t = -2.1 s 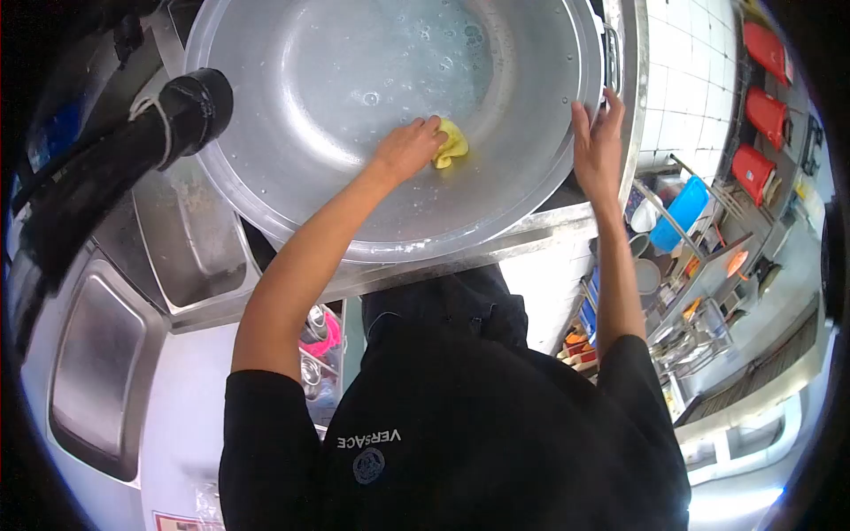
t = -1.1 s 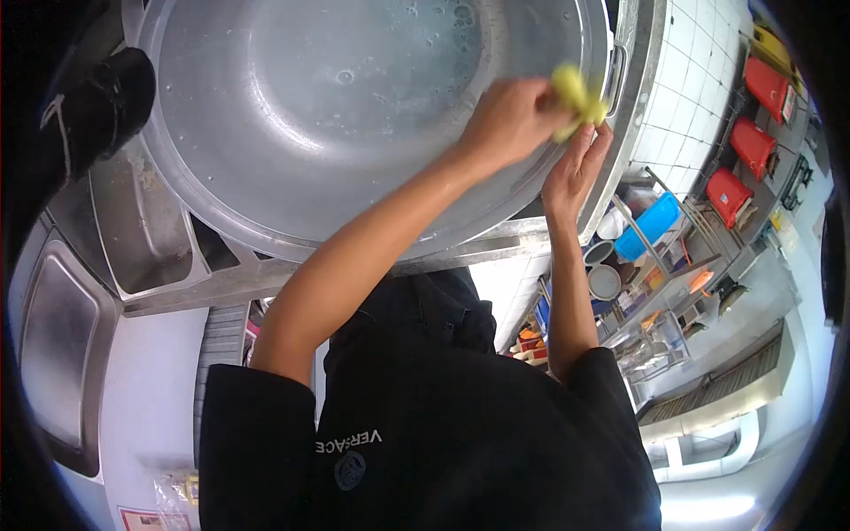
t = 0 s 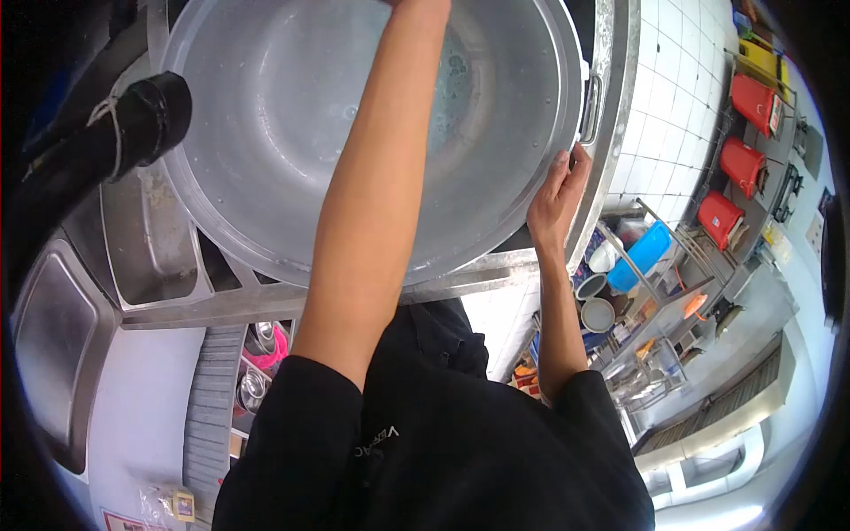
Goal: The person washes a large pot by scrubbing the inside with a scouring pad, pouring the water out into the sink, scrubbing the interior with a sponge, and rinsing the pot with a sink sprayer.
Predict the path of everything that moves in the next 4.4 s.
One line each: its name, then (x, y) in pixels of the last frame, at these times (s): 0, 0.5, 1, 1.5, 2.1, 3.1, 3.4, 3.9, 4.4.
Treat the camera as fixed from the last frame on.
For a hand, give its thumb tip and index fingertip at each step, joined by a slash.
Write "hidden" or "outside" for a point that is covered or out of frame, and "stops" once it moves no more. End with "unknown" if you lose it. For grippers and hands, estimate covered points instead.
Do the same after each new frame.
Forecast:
yellow sponge: (537, 75) (516, 39) (528, 71) (519, 25) (516, 24) (514, 23) (499, 24) (509, 30) (495, 97)
left hand: outside (510, 44)/(501, 41) (525, 49)/(517, 46) (521, 24)/(511, 19) (521, 28)/(506, 17) (521, 26)/(503, 14) (505, 27)/(484, 18) (513, 33)/(500, 24) (495, 84)/(490, 83)

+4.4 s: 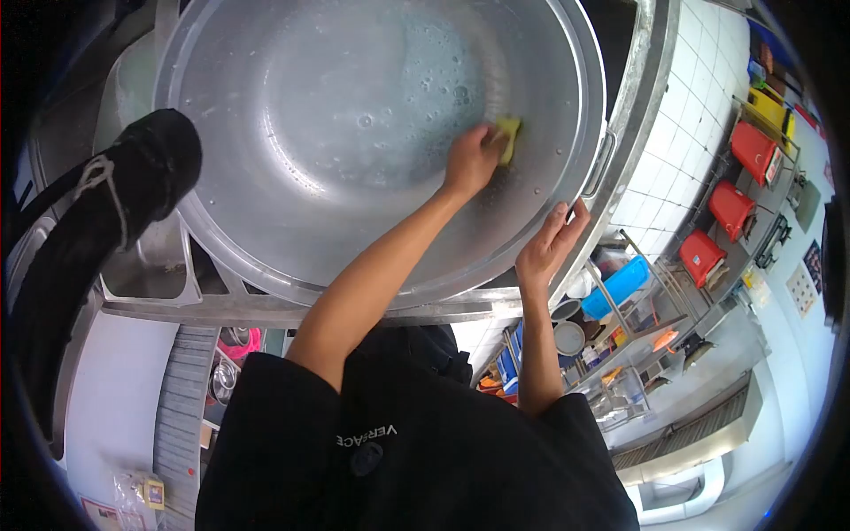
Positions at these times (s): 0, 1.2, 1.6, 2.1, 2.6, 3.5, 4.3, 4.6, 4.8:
yellow sponge: (507, 138) (409, 41) (402, 117) (383, 118) outside (330, 238) (320, 293) (244, 240) (190, 196)
large aluminium pot: (377, 104) (377, 104) (375, 100) (378, 94) (378, 94) (374, 110) (369, 125) (370, 134) (370, 152)
left hand: (510, 125)/(504, 122) (411, 66)/(412, 41) (383, 128)/(400, 102) (376, 163)/(371, 120) (317, 212)/(300, 176) (263, 272)/(269, 261) (268, 268)/(260, 258) (275, 265)/(256, 266) (288, 275)/(244, 279)
right hand: (564, 206)/(569, 194) (562, 207)/(573, 195) (563, 208)/(571, 195) (454, 166)/(477, 131) (386, 24)/(388, 8) (307, 234)/(310, 231) (332, 305)/(336, 301) (240, 265)/(243, 255) (196, 209)/(202, 200)

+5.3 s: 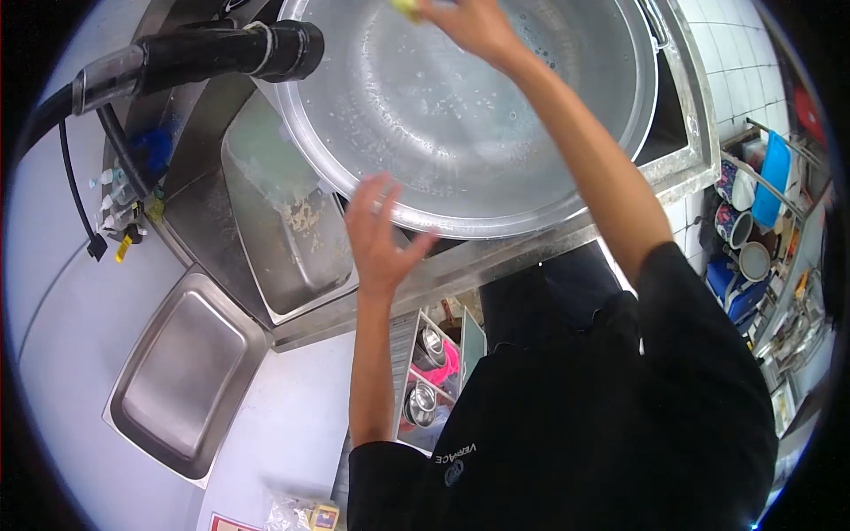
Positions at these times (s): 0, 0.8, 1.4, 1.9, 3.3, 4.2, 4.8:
yellow sponge: (406, 7) outside outside (411, 16) (415, 10) (508, 58) (530, 27)
large aluminium pot: (458, 69) (464, 62) (464, 48) (464, 37) (457, 47) stops
left hand: (422, 216)/(388, 179) (296, 115)/(289, 113) (302, 109)/(290, 103) (305, 112)/(295, 107) (301, 117)/(292, 110) stops
right hand: (417, 14)/(422, 11) outside outside (415, 10)/(422, 5) (421, 45)/(416, 41) (515, 80)/(511, 78) (526, 43)/(522, 38)

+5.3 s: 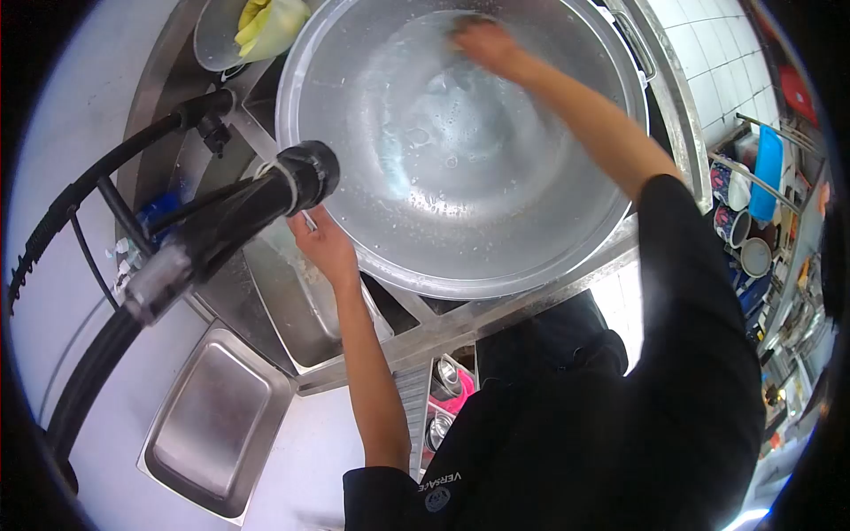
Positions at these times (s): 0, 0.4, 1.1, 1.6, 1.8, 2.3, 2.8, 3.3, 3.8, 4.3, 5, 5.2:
yellow sponge: (462, 27) (447, 220) (418, 119) (436, 128) (455, 109) (468, 89) (453, 107) (456, 105) (461, 83) (442, 121) (336, 3) (252, 20)
black sink sprayer: (295, 182) (295, 182) (295, 182) (252, 179) (306, 123) (336, 112) (335, 118) (334, 115) (334, 118) (333, 119) (324, 127) (323, 121)
left hand: (312, 201)/(303, 193) (313, 200)/(302, 194) (226, 159)/(206, 153) (170, 263)/(166, 189) (261, 133)/(273, 138) (318, 113)/(311, 126) (327, 125)/(315, 129) (327, 129)/(313, 132) (326, 133)/(315, 138) (320, 139)/(316, 135) (311, 148)/(301, 144) (301, 134)/(290, 132)
right hand: (460, 56)/(458, 53) (440, 223)/(437, 219) (377, 133)/(371, 135) (391, 110)/(378, 122) (410, 95)/(401, 103) (457, 91)/(446, 84) (430, 100)/(425, 100) (420, 113)/(407, 98) (414, 77)/(407, 101) (367, 122)/(363, 121) (269, 28)/(280, 19) unknown

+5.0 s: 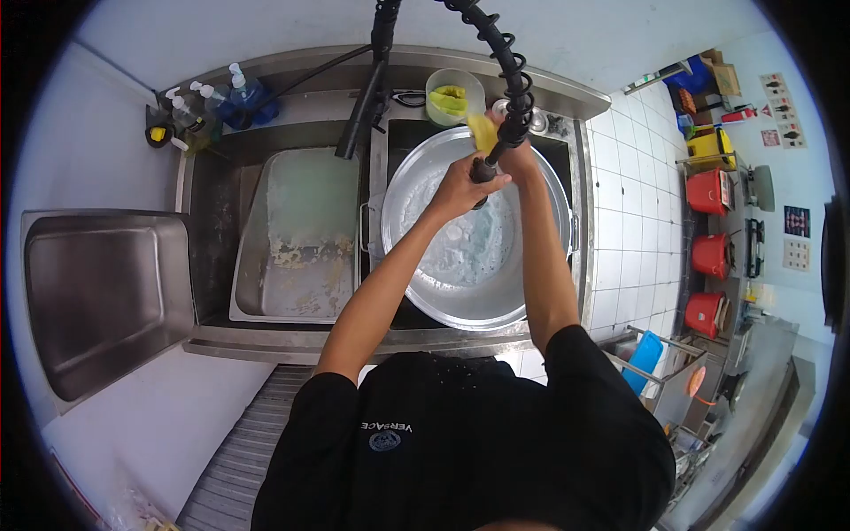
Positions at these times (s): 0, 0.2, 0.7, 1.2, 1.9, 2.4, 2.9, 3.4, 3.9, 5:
yellow sponge: (482, 131) (448, 96) (448, 96) (448, 96) (448, 96) (448, 96) hidden hidden hidden hidden
black sink sprayer: (482, 178) (481, 176) (493, 180) (462, 151) (451, 209) (466, 236) (501, 234) (514, 227) (510, 229) (501, 225)
left hand: (508, 181)/(494, 177) (505, 176)/(490, 170) (464, 249)/(448, 220) (446, 306)/(416, 293) (436, 312)/(422, 306) (446, 306)/(419, 292) (478, 312)/(464, 314) (498, 324)/(483, 315) (504, 317)/(508, 306) (494, 297)/(498, 297)
right hand: (489, 128)/(484, 125) (532, 101)/(500, 100) (471, 138)/(476, 158) (476, 108)/(465, 137) (461, 159)/(455, 180) (465, 185)/(467, 208) (492, 186)/(497, 206) (492, 185)/(499, 205) (491, 183)/(498, 205) (483, 177)/(491, 201)

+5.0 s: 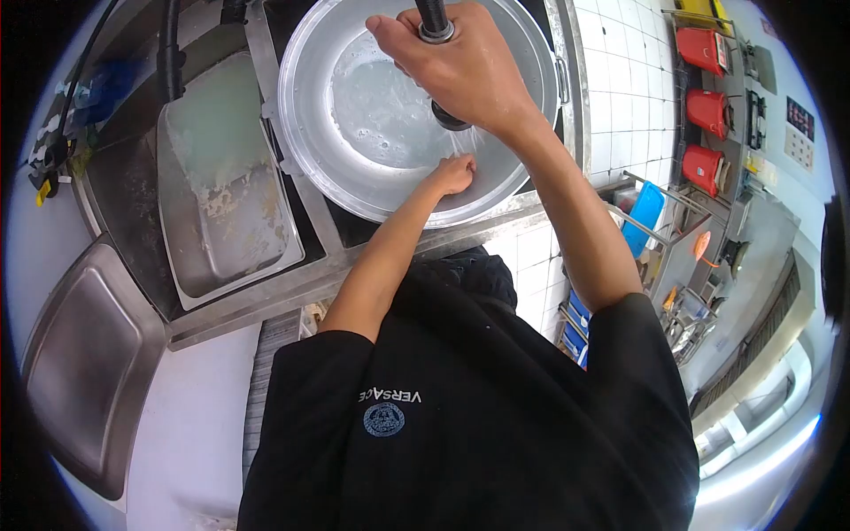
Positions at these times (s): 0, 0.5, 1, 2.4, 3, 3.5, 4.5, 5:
black sink sprayer: (448, 90) (454, 96) (464, 108) (430, 126) (391, 102) (405, 101) stops
left hand: (467, 171)/(473, 169) (468, 172)/(473, 169) (485, 191)/(477, 185) (389, 201)/(383, 199) (355, 177)/(361, 183) (358, 176)/(365, 173) (356, 179)/(360, 182) (358, 181)/(364, 183)
right hand: (377, 28)/(411, 62) (384, 32)/(417, 65) (392, 25)/(441, 78) (344, 65)/(368, 88) (311, 52)/(337, 73) (321, 55)/(358, 81) (316, 56)/(340, 45) (315, 57)/(360, 78)

